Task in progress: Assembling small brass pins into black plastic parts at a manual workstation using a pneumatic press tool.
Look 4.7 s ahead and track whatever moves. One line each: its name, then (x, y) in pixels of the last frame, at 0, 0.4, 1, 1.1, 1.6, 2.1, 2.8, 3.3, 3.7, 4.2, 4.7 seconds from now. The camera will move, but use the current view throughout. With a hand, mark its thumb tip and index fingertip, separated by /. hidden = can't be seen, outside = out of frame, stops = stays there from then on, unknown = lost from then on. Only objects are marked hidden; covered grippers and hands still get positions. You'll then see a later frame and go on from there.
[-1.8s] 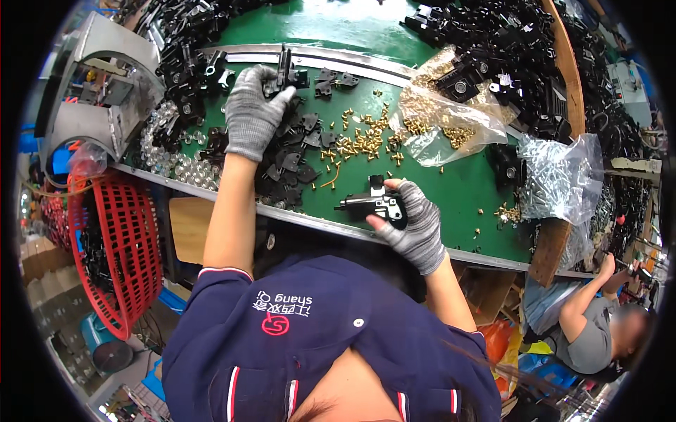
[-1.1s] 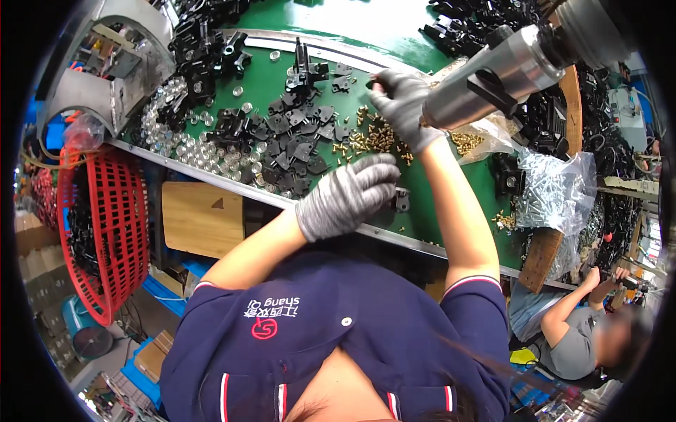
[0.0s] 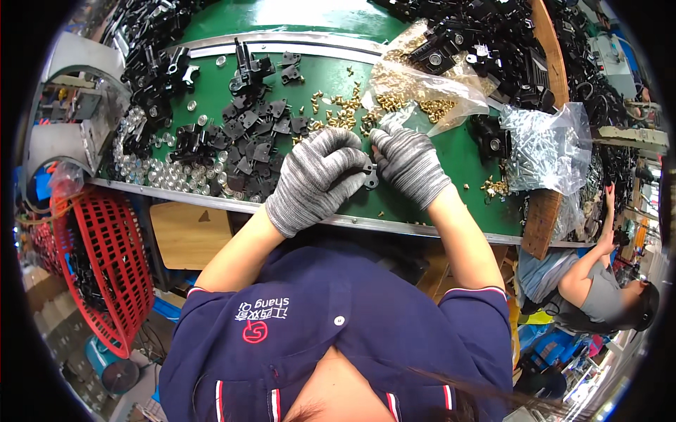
silver pneumatic driver: (441, 15) (441, 15) (441, 15) (441, 15) (456, 50) (460, 86) (496, 93) outside stops
black latch assembly: (364, 174) (364, 176) (367, 180) (368, 180) (369, 181) (369, 181) (366, 182) (346, 175) hidden hidden hidden
black latch assembly: (248, 70) (248, 70) (248, 70) (248, 70) (248, 70) (248, 70) (248, 70) (259, 65) (259, 55) (364, 180) (352, 185)
left hand: (363, 178)/(363, 164) (356, 183)/(360, 168) (361, 178)/(363, 170) (363, 179)/(363, 172) (363, 177)/(366, 172) (361, 177)/(365, 171) (360, 180)/(363, 172) (263, 76)/(262, 44) (269, 68)/(259, 40) (319, 195)/(322, 161) (285, 94)/(286, 81)
right hand: (379, 152)/(376, 140) (386, 170)/(381, 171) (384, 164)/(385, 144) (408, 132)/(439, 82) (365, 88)/(390, 14) (367, 126)/(388, 66) (380, 124)/(401, 62) (353, 184)/(345, 143) (523, 3)/outside (353, 205)/(352, 148) (376, 134)/(378, 118)

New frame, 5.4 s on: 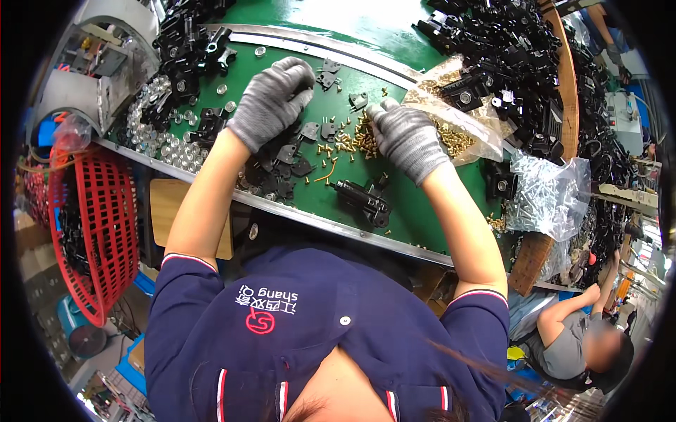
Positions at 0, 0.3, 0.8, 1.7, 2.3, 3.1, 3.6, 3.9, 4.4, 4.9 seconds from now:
silver pneumatic driver: (388, 2) (388, 2) (388, 2) hidden hidden (487, 46) (513, 172) (499, 169) (493, 178) (482, 143)
black latch assembly: (364, 200) (369, 205) (376, 212) (365, 199) (368, 202) (374, 201) stops
left hand: (310, 97)/(311, 88) (382, 231)/(390, 219) (374, 215)/(382, 202) (358, 201)/(371, 194) (361, 201)/(369, 195) (363, 201)/(368, 197) (365, 203)/(368, 198) (363, 205)/(369, 199) (364, 202)/(368, 197) (362, 203)/(367, 202)
right hand: (377, 125)/(374, 115) (376, 117)/(379, 113) (407, 167)/(403, 166) (361, 214)/(380, 196) (382, 195)/(381, 188) (481, 80)/(475, 26) (409, 180)/(453, 121) (396, 174)/(436, 127) (397, 195)/(407, 152) (392, 189)/(400, 126)

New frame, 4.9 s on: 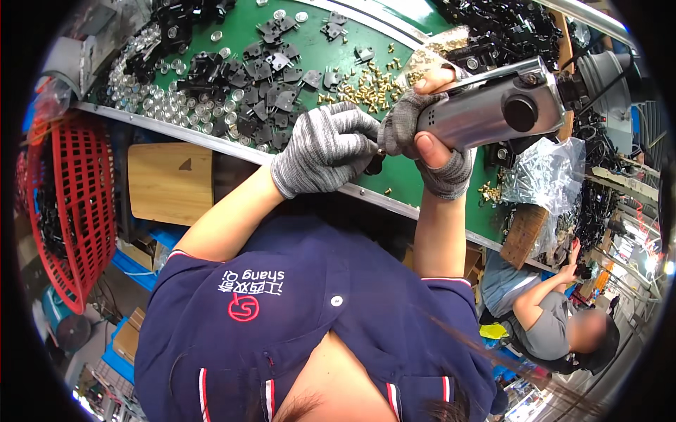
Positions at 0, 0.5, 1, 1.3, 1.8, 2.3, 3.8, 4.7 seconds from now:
silver pneumatic driver: (488, 108) outside stops
black latch assembly: (373, 164) (388, 123) hidden hidden hidden hidden hidden hidden
black latch assembly: hidden hidden hidden outside (376, 143) (365, 164) (390, 166) (387, 179)
left hand: (366, 156)/(372, 155) outside outside outside (369, 162)/(372, 127) (355, 127)/(360, 102) (389, 168)/(390, 154) (375, 175)/(382, 163)
right hand: (414, 130)/(419, 72) (385, 134)/(396, 104) (540, 70)/(561, 63) (505, 57)/(526, 37) (377, 149)/(386, 117) (381, 74)/(368, 53) (403, 93)/(406, 96) (372, 190)/(397, 171)

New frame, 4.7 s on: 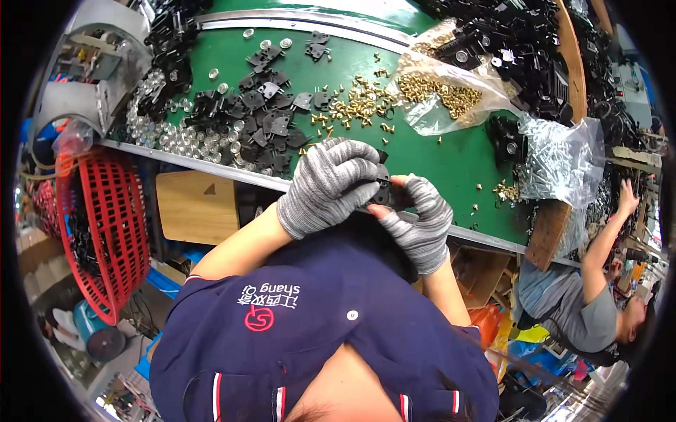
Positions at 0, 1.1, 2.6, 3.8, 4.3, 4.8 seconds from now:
silver pneumatic driver: outside outside outside (485, 107) (490, 102) (473, 56)
black latch assembly: (382, 190) (369, 174) (370, 174) (367, 178) (365, 175) (517, 18)
left hand: (372, 187)/(376, 175) (356, 175)/(358, 164) (365, 175)/(366, 168) (362, 174)/(364, 171) (366, 177)/(365, 170) outside
right hand: (373, 202)/(395, 181) (364, 191)/(383, 164) (474, 101)/(519, 64) (380, 141)/(395, 75) (392, 143)/(402, 49) (511, 28)/(526, 9)

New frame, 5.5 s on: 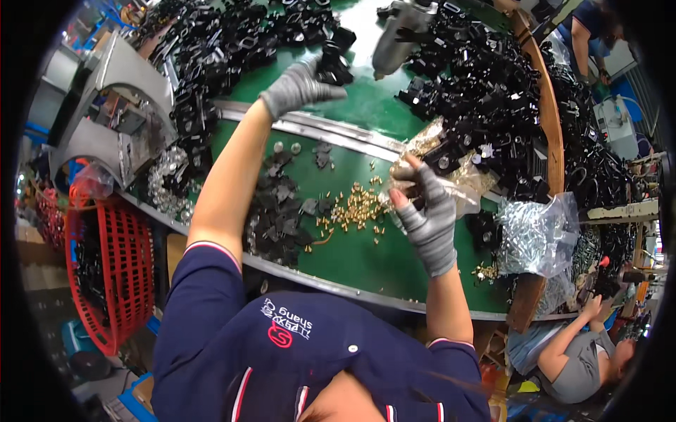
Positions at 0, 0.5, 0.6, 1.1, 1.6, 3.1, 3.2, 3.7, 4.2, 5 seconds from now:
black latch assembly: (334, 61) (373, 265) (369, 264) (360, 267) (360, 267) (358, 268) (357, 269) (364, 270) (368, 267) (365, 261)
left hand: (349, 98)/(345, 70) (350, 279)/(360, 257) (339, 265)/(345, 245) (326, 154)/(339, 147) (311, 192)/(319, 179) (357, 291)/(366, 273) (359, 291)/(367, 276) (364, 282)/(367, 273) (361, 276)/(365, 268) (362, 274)/(366, 271)
right hand: (389, 199)/(401, 167) (384, 276)/(375, 252) (393, 270)/(387, 244) (370, 190)/(377, 185) (377, 185)/(378, 180) (376, 289)/(384, 279) (373, 292)/(380, 280) (378, 290)/(394, 278) (365, 284)/(381, 271) (383, 266)/(379, 262)

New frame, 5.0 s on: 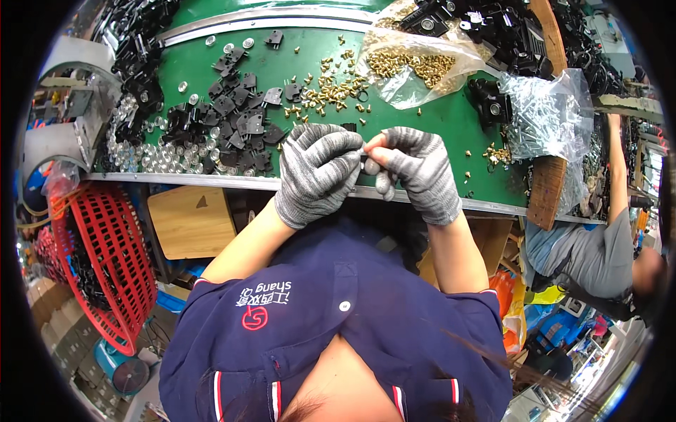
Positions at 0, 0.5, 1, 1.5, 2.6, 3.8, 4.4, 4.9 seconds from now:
silver pneumatic driver: hidden hidden outside (480, 70) (473, 86) outside stops
black latch assembly: (357, 158) (378, 164) (383, 161) (385, 163) (378, 166) outside hidden hidden
black latch assembly: hidden hidden hidden hidden hidden hidden (307, 93) (354, 165)
left hand: (355, 166)/(359, 158) (360, 167)/(363, 159) (363, 165)/(364, 160) (360, 170)/(363, 162) (357, 164)/(362, 160) (150, 31)/(134, 14) (302, 62)/(308, 41) (324, 170)/(327, 144)
right hand: (379, 148)/(373, 145) (378, 151)/(375, 139) outside (382, 94)/(403, 41) (371, 134)/(379, 72) outside (312, 108)/(319, 51) (367, 139)/(366, 116)

